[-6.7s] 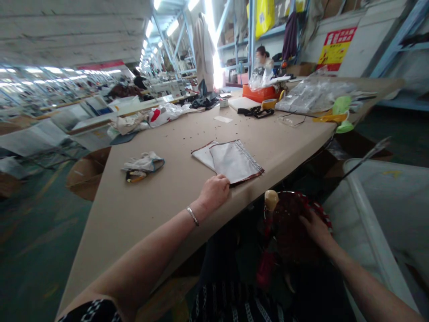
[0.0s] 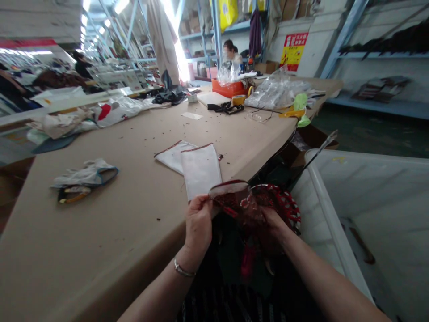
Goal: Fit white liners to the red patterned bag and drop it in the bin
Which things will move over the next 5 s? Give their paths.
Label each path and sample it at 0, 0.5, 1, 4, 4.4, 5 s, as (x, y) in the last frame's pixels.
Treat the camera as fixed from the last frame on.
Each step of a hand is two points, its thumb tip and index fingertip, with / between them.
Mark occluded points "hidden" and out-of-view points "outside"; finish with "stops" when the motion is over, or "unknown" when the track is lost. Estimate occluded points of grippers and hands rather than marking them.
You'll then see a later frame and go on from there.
red patterned bag with white lining: (239, 205) (245, 182) (273, 226) hidden hidden hidden
red patterned bag with white lining: (202, 170) (202, 170) (201, 171) (240, 194) (297, 177) (264, 255)
red patterned bag with white lining: (172, 157) (172, 157) (172, 157) (172, 157) (188, 159) (186, 171)
left hand: (213, 197)/(213, 198) (202, 156)/(207, 149) (193, 204)/(198, 203) (223, 215)/(217, 216) (203, 181)/(203, 178) (186, 192)/(190, 194)

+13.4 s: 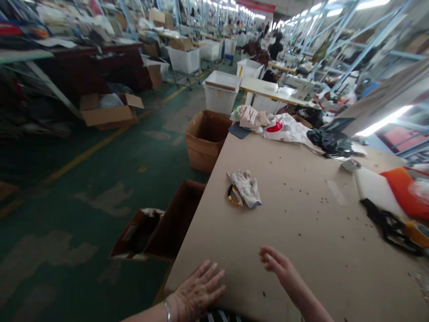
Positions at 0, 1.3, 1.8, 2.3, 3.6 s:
white work glove: (246, 187) (208, 222) (207, 222) (230, 211) (253, 180)
left hand: (201, 307)/(226, 291) (218, 241)/(213, 231) (210, 238)/(216, 232) (242, 245)/(247, 243) (262, 217)/(259, 221)
right hand: (262, 249)/(263, 248) (211, 249)/(206, 237) (220, 238)/(214, 242) (234, 195)/(213, 199) (240, 170)/(234, 177)

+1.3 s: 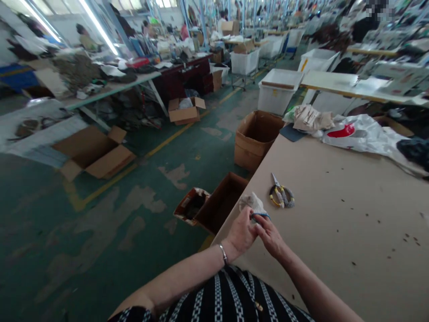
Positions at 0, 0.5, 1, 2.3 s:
white work glove: (253, 206) (251, 207) (274, 203) (303, 180)
left hand: (259, 223)/(256, 214) (252, 218)/(258, 216) (281, 233)/(286, 234) (309, 215)/(304, 219)
right hand: (254, 226)/(249, 217) (259, 224)/(253, 225) (281, 189)/(260, 188) (292, 168)/(283, 174)

